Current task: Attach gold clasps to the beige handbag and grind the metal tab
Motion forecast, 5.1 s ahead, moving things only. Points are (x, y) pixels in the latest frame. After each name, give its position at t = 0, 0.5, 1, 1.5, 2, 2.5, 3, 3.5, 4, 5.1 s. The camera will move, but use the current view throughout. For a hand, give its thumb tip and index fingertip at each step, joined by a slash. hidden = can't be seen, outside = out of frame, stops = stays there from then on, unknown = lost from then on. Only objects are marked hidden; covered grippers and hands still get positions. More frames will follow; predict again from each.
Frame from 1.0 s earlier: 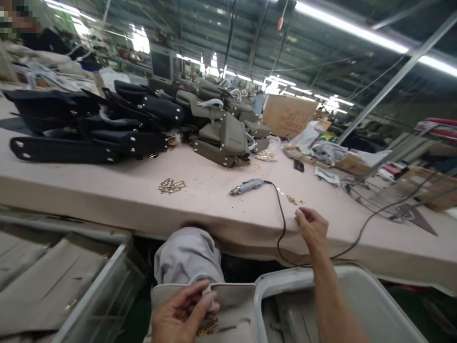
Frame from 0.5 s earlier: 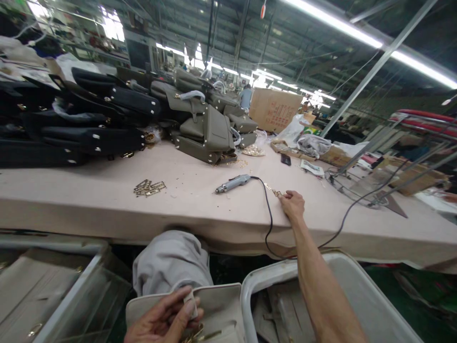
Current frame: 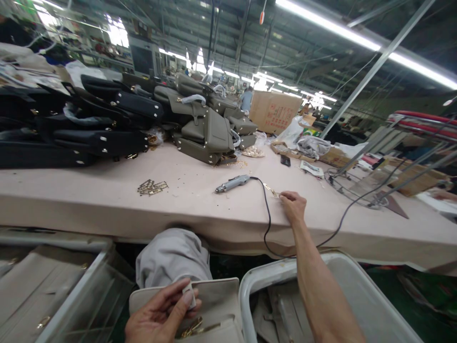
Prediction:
beige handbag: (203, 333) (202, 341) outside outside outside outside outside outside outside outside
gold clasp plate: (278, 195) (276, 201) (270, 205) (227, 244) outside outside outside outside outside outside

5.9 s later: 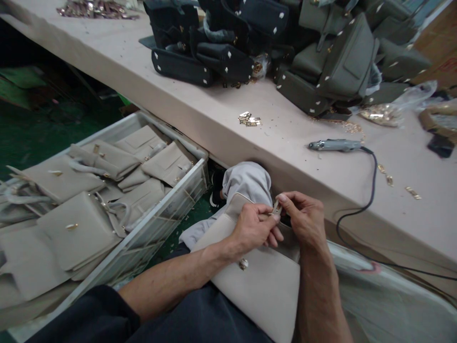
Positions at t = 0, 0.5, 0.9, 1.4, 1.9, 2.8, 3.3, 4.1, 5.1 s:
beige handbag: (256, 276) (254, 275) (256, 271) (233, 226) (229, 223) (229, 223) (230, 228) (254, 264) (251, 271)
gold clasp plate: (276, 209) (279, 208) (280, 205) (274, 202) (270, 198) (266, 195) (269, 195) (274, 198) (274, 203)
gold clasp backing frame: hidden hidden hidden hidden hidden (249, 124) (251, 130) (275, 198) (275, 203)
left hand: (284, 215)/(282, 220) (275, 209)/(278, 214) (285, 210)/(283, 221) (279, 204)/(276, 216) (272, 201)/(270, 212) (267, 197)/(267, 208) (272, 197)/(269, 213) (278, 201)/(283, 204) (276, 207)/(284, 210)
right hand: (278, 196)/(277, 203) (280, 196)/(279, 203) (283, 196)/(281, 202) (276, 194)/(274, 203) (271, 183)/(270, 190) (254, 126)/(249, 123) (255, 132)/(252, 132) (282, 191)/(282, 188) (279, 196)/(279, 191)

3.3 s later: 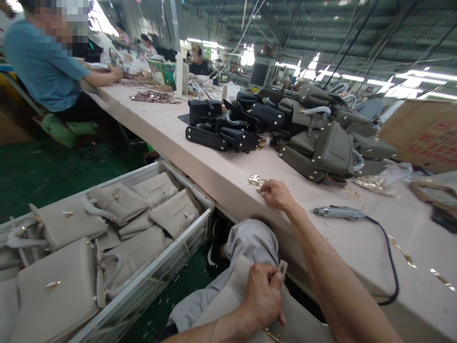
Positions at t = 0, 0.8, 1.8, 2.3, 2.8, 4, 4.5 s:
beige handbag: (239, 312) outside outside stops
gold clasp plate: (283, 268) (289, 274) (290, 279) (292, 281) stops
gold clasp backing frame: (260, 191) (291, 276) (291, 281) (292, 281) stops
left hand: (286, 270)/(284, 292) (293, 279)/(299, 283) (292, 285)/(301, 290) (290, 285)/(302, 285) (291, 287)/(304, 288) (293, 288)/(302, 284) (294, 290)/(303, 292)
right hand: (264, 193)/(261, 192) (299, 268)/(297, 263) (294, 271)/(293, 265) (297, 274)/(297, 273) (297, 274)/(296, 274) (298, 279)/(296, 273) (298, 284)/(295, 274)

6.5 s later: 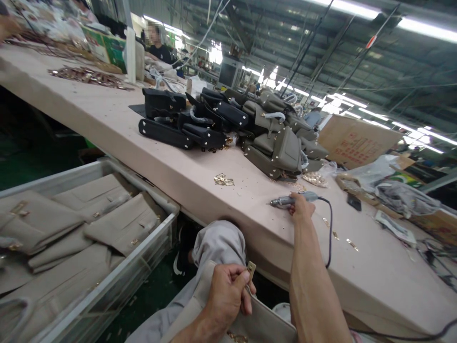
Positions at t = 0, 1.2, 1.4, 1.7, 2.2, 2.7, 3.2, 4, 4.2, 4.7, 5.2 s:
beige handbag: (232, 322) (213, 274) (212, 272) (211, 273) (210, 274) (211, 274) (211, 280) (212, 278) (212, 280) (211, 282) (213, 285)
gold clasp plate: (251, 271) (251, 262) (252, 260) stops
gold clasp backing frame: (251, 271) (251, 262) (252, 260) stops
grey corded rotary tool: (294, 199) (292, 189) (291, 189) (292, 189) (292, 190) stops
left hand: (254, 270)/(255, 289) (253, 258)/(254, 272) (254, 256)/(253, 275) (253, 256)/(254, 271) (252, 257)/(253, 273) (253, 256)/(253, 276) (252, 255)/(254, 278) (254, 254)/(255, 276) stops
right hand: (291, 195)/(298, 199) (293, 178)/(295, 183) (292, 179)/(294, 183) (291, 180)/(294, 183) (292, 180)/(295, 184) stops

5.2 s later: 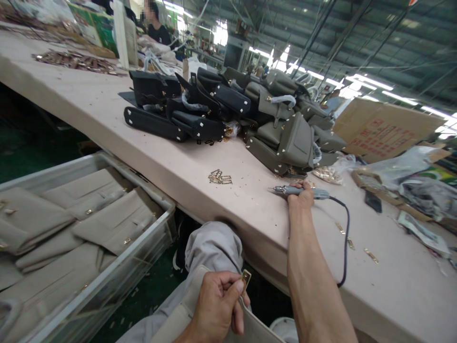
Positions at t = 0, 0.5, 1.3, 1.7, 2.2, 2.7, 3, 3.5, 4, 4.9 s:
beige handbag: (194, 314) (194, 317) (193, 319) (192, 319) (192, 320) (191, 321) (192, 322) (192, 323) outside outside
gold clasp plate: (246, 278) (246, 279) (246, 279) (246, 280) (246, 279) (246, 279) (246, 279) (246, 279) (244, 282) (245, 300)
gold clasp backing frame: (246, 278) (246, 279) (246, 279) (246, 280) (246, 279) (246, 279) (246, 279) (246, 279) (244, 282) (245, 300)
grey corded rotary tool: (301, 192) (298, 192) (298, 192) (297, 192) (297, 192) (297, 192) (297, 191) (296, 192) (326, 211) outside
left hand: (250, 276)/(249, 303) (251, 277)/(250, 304) (251, 277)/(250, 303) (253, 278)/(250, 303) (251, 278)/(250, 304) (250, 277)/(249, 302) (251, 278)/(249, 303) (252, 279)/(250, 303) (247, 287)/(248, 302) (245, 303)/(250, 322)
right hand: (303, 180)/(305, 184) (300, 180)/(303, 184) (299, 179)/(301, 183) (298, 179)/(301, 183) (297, 180)/(301, 183) (298, 178)/(300, 183) (297, 179)/(300, 183) (297, 180)/(301, 183) (320, 196)/(326, 204) (312, 302)/(320, 303)

